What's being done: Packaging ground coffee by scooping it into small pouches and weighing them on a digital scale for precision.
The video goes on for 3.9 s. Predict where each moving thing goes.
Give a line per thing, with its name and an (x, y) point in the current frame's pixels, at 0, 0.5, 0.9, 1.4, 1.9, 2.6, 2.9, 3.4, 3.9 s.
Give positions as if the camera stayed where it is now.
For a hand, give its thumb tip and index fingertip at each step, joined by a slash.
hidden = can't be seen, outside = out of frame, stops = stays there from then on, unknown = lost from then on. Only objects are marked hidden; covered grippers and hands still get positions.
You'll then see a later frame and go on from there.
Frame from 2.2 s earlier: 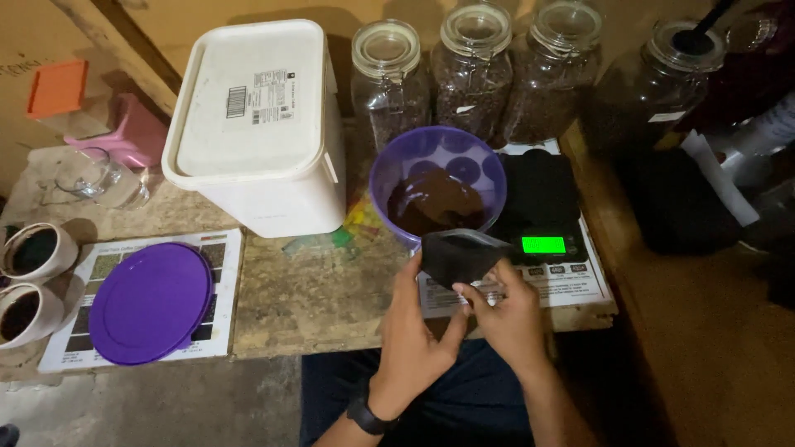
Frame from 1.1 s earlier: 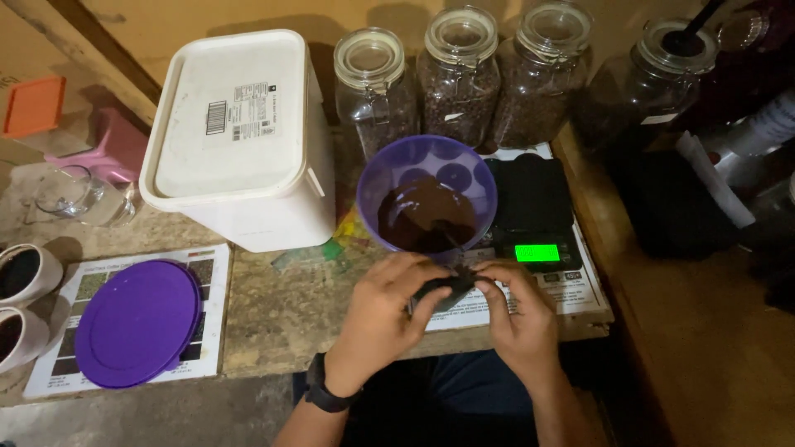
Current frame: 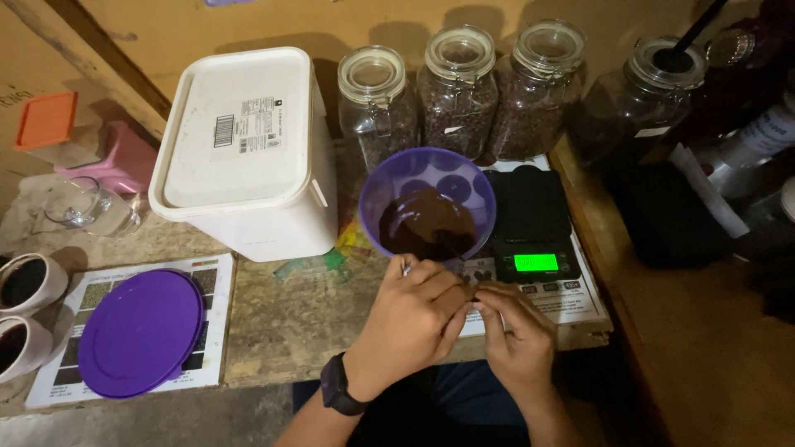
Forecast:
black coffee pouch: (470, 299) (467, 296) (456, 299) (450, 303) (450, 305) (444, 303) (443, 302) (470, 288) (615, 322)
left hand: (471, 301)/(462, 300) (461, 297)/(457, 290) (452, 296)/(450, 288) (443, 297)/(442, 290) (434, 296)/(430, 292) (415, 286)/(411, 286) (413, 284)/(410, 288) (480, 314)/(434, 265) (624, 352)/(578, 276)
right hand: (483, 300)/(473, 296) (484, 292)/(476, 288) (484, 292)/(476, 287) (483, 291)/(476, 287) (486, 293)/(480, 287) (489, 291)/(483, 286) (487, 294)/(486, 283) (518, 291)/(517, 283) (645, 342)/(648, 335)

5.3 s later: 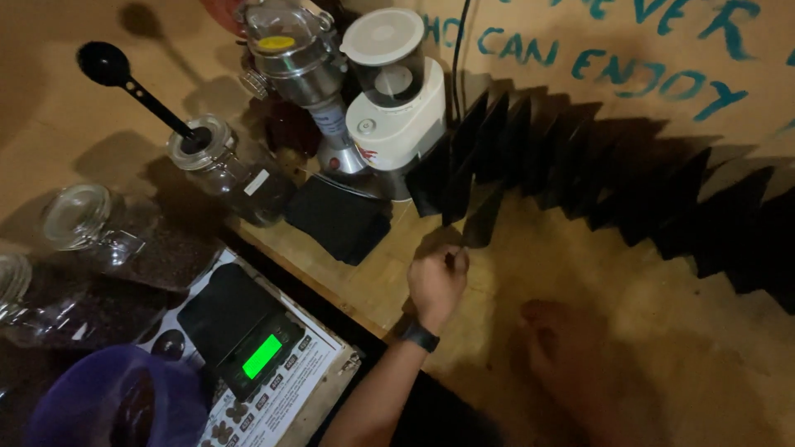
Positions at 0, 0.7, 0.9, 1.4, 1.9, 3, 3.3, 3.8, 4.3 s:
black coffee pouch: (338, 217) (338, 217) (338, 217) (338, 217) (330, 209) (189, 325) (137, 389) (122, 415) (103, 406)
left hand: (461, 250)/(459, 263) (464, 238)/(465, 240) (463, 239)/(467, 241) (428, 251)/(433, 244) (349, 240)/(352, 234) (109, 396)/(107, 386) outside outside outside
right hand: (529, 325)/(525, 312) (518, 323)/(517, 313) (518, 323)/(518, 316) (518, 324)/(520, 320) (510, 324)/(509, 314) (511, 340)/(496, 298) (380, 446)/(364, 413) (164, 425)/(171, 410) outside/(104, 427)

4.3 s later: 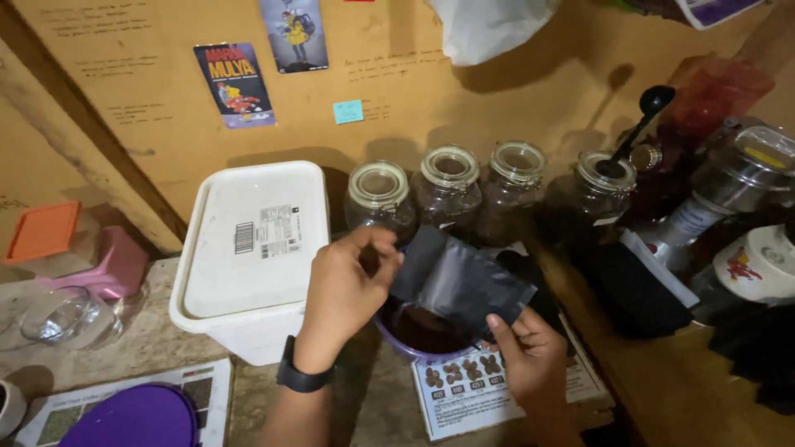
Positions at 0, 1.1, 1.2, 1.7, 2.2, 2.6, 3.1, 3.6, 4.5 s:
black coffee pouch: (462, 284) (456, 281) (453, 279) (439, 271) (429, 265) (428, 268) (430, 264) (427, 258) (427, 250)
left hand: (395, 256)/(394, 243) (478, 326)/(469, 328) (473, 326)/(463, 329) (463, 320)/(452, 325) (461, 312)/(437, 329) (452, 319)/(431, 333) (458, 314)/(438, 330) (464, 313)/(450, 323) (440, 252)/(397, 212)
right hand: (491, 319)/(488, 303) (487, 334)/(479, 313) (487, 335)/(478, 323) (476, 324)/(475, 332) (472, 314)/(469, 311) (477, 322)/(471, 317) (485, 315)/(479, 321) (482, 324)/(475, 295) (443, 304)/(443, 300)

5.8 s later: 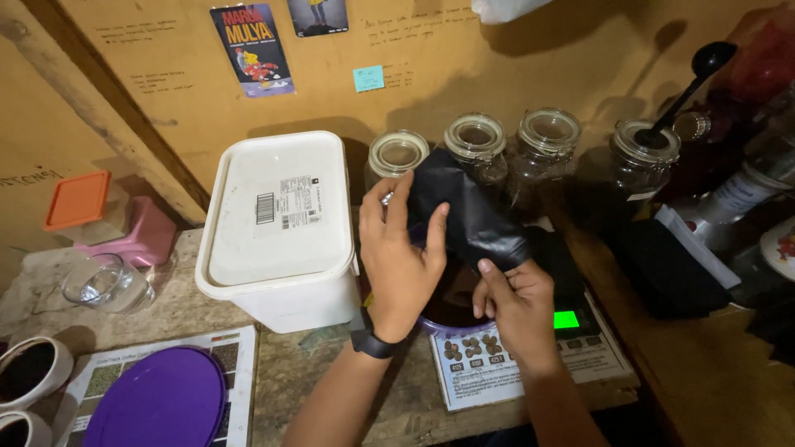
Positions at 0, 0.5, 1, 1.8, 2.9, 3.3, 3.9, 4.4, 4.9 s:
black coffee pouch: (463, 214) (471, 221) (457, 223) (441, 223) (446, 204) (435, 202) (447, 197) (447, 187) (458, 192)
left hand: (444, 207)/(410, 172) (427, 203)/(422, 209) (398, 211)/(399, 220) (392, 205)/(390, 210) (412, 205)/(357, 167) (500, 240)/(399, 189) (496, 250)/(443, 184) (483, 243)/(421, 167) (485, 245)/(442, 177)
right hand: (486, 264)/(478, 254) (492, 263)/(485, 256) (496, 252)/(487, 256) (481, 258)/(464, 237) (482, 249)/(470, 225) (468, 262)/(456, 283) (472, 280)/(461, 254) (497, 283)/(474, 267) (492, 324)/(490, 302)

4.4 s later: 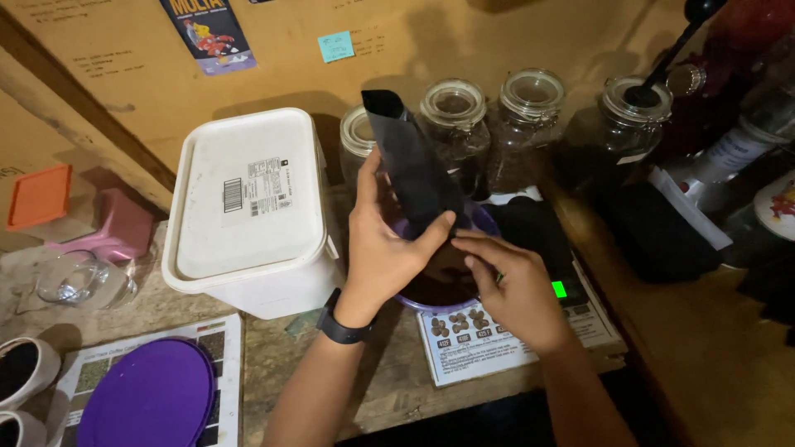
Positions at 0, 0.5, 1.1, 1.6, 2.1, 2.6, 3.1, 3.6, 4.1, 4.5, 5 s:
black coffee pouch: (412, 164) (425, 169) (463, 148) (423, 122) (420, 117) (427, 119) (421, 113) (421, 110) (423, 114) (430, 120) (437, 128)
small black scoop: hidden (466, 274) (471, 253) hidden hidden hidden hidden hidden hidden hidden hidden
left hand: (453, 222)/(383, 143) (457, 223)/(407, 152) (471, 220)/(440, 128) (439, 193)/(396, 104) (432, 187)/(387, 103) (431, 191)/(388, 106) (426, 187)/(382, 100) (425, 187)/(380, 99) (427, 191)/(382, 101) (437, 197)/(395, 109) (446, 204)/(405, 111)
right hand: (474, 261)/(449, 246) (472, 303)/(469, 280) (498, 272)/(480, 262) (471, 293)/(460, 275) (479, 272)/(459, 264) (469, 255)/(466, 244) (467, 253)/(461, 244) (470, 255)/(462, 245) (482, 270)/(471, 259) (496, 264)/(491, 264) (476, 268)/(473, 267)

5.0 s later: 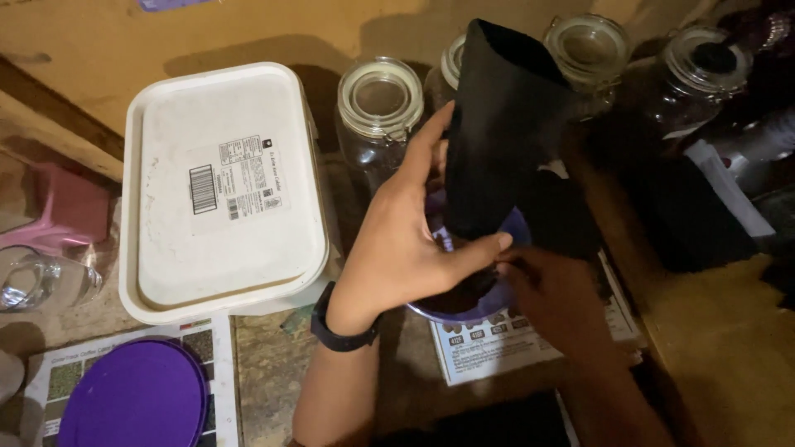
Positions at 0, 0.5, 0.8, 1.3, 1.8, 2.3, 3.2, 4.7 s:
black coffee pouch: (502, 129) (506, 145) (490, 196) (468, 206) (416, 182) (411, 206) (438, 241) (399, 244)
small black scoop: hidden (480, 281) (483, 281) (461, 297) (486, 284) (519, 261) (538, 296) (469, 296)
left hand: (506, 236)/(455, 100) (508, 241)/(465, 115) (491, 273)/(455, 164) (480, 263)/(430, 168) (469, 239)/(392, 171) (458, 218)/(425, 201) (445, 236)/(447, 236) (408, 252)/(418, 251)
right hand: (504, 269)/(499, 265) (501, 278)/(493, 272) (499, 273)/(493, 269) (483, 289)/(471, 286) (531, 285)/(518, 275) (594, 273)/(581, 259) (572, 338)/(567, 327) (491, 295)/(479, 297)

